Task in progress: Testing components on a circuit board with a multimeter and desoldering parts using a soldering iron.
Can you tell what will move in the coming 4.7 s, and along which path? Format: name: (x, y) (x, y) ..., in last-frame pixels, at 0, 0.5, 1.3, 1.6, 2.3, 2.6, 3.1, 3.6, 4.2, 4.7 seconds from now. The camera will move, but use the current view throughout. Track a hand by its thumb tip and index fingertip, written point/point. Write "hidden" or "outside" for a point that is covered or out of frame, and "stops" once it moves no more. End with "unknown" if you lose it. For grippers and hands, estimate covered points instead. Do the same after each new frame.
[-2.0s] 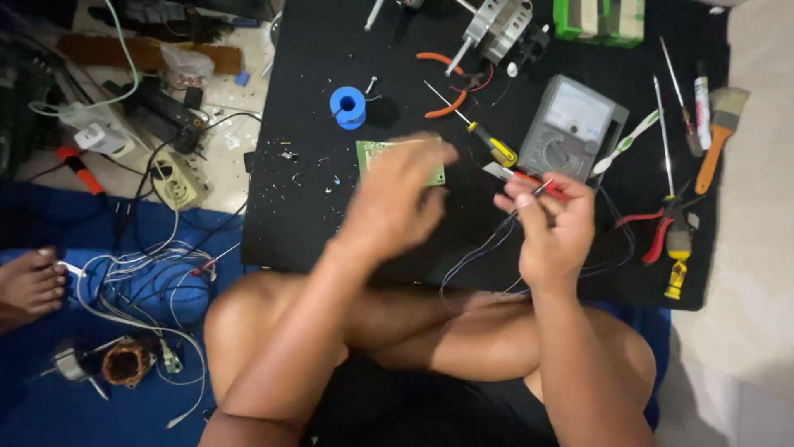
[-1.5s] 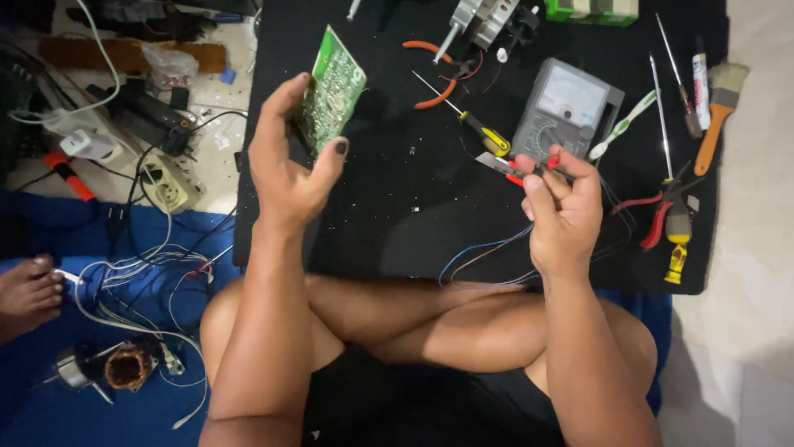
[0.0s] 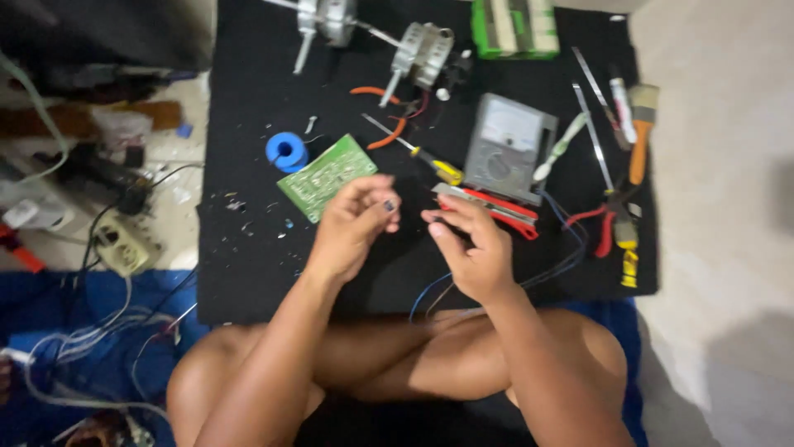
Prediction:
small black electronic component: (396, 202) (421, 224) (429, 222) stops
left hand: (391, 204)/(390, 184) (406, 216)/(410, 202) (423, 224)/(424, 209) (425, 231)/(425, 214) (427, 229)/(427, 213) (420, 222)/(419, 210) (424, 223)/(425, 212) stops
right hand: (436, 223)/(440, 198) (437, 226)/(442, 201) (439, 227)/(459, 197) (439, 230)/(459, 201) (442, 226)/(463, 196) (444, 226)/(447, 203) (436, 228)/(436, 210) stops

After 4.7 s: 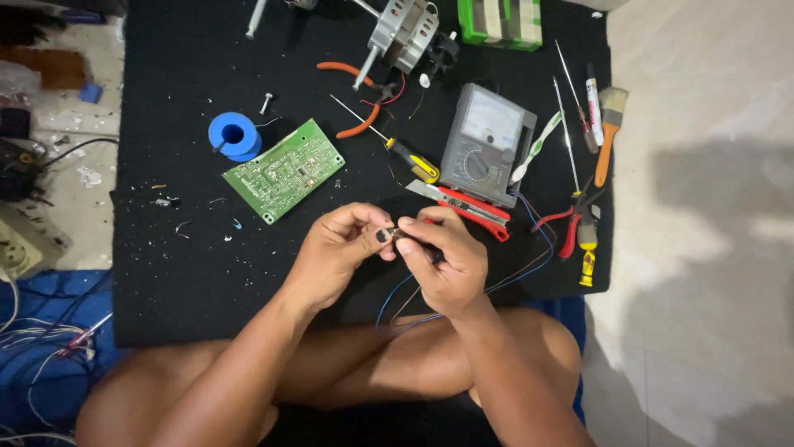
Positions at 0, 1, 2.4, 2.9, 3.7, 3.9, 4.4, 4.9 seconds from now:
small black electronic component: (392, 232) (380, 220) (387, 225) stops
left hand: (390, 232)/(390, 223) (371, 215)/(380, 215) (378, 219)/(388, 222) stops

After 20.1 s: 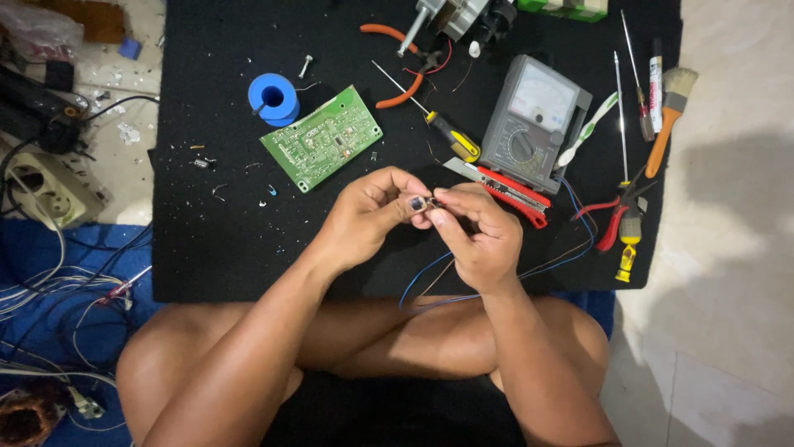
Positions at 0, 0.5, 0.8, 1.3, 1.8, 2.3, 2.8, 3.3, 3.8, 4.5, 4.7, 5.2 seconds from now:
red and black multimeter probes: (448, 209) (447, 208) (447, 207) (450, 203) (467, 190) (474, 195) (471, 194) (471, 193) (491, 207) (535, 294) (549, 333) (548, 335)
small black electronic component: (428, 201) (427, 201) (428, 200) (429, 197) (408, 194) (409, 208) (409, 221) (409, 221) hidden hidden hidden hidden
small component with metal legs: (372, 155) (372, 155) (372, 155) (372, 155) (372, 155) (372, 155) (372, 155) (372, 155) (376, 181) (344, 225) (379, 259) (377, 239)
left hand: (423, 199)/(428, 189) (423, 199)/(428, 190) (423, 199)/(428, 189) (422, 197)/(426, 185) (404, 196)/(408, 188) (362, 176)/(371, 171) (401, 213)/(401, 212) (368, 165)/(373, 156) (377, 190)/(382, 195) (346, 265)/(349, 256) (373, 302)/(377, 293) (375, 275)/(379, 265)
right hand: (436, 212)/(438, 196) (436, 212)/(438, 196) (437, 212)/(436, 196) (440, 210)/(444, 187) (450, 200)/(463, 173) (457, 201)/(467, 176) (454, 199)/(463, 173) (453, 199)/(463, 174) (468, 207)/(488, 184) (510, 291)/(539, 267) (520, 331)/(556, 309) (520, 334)/(551, 307)

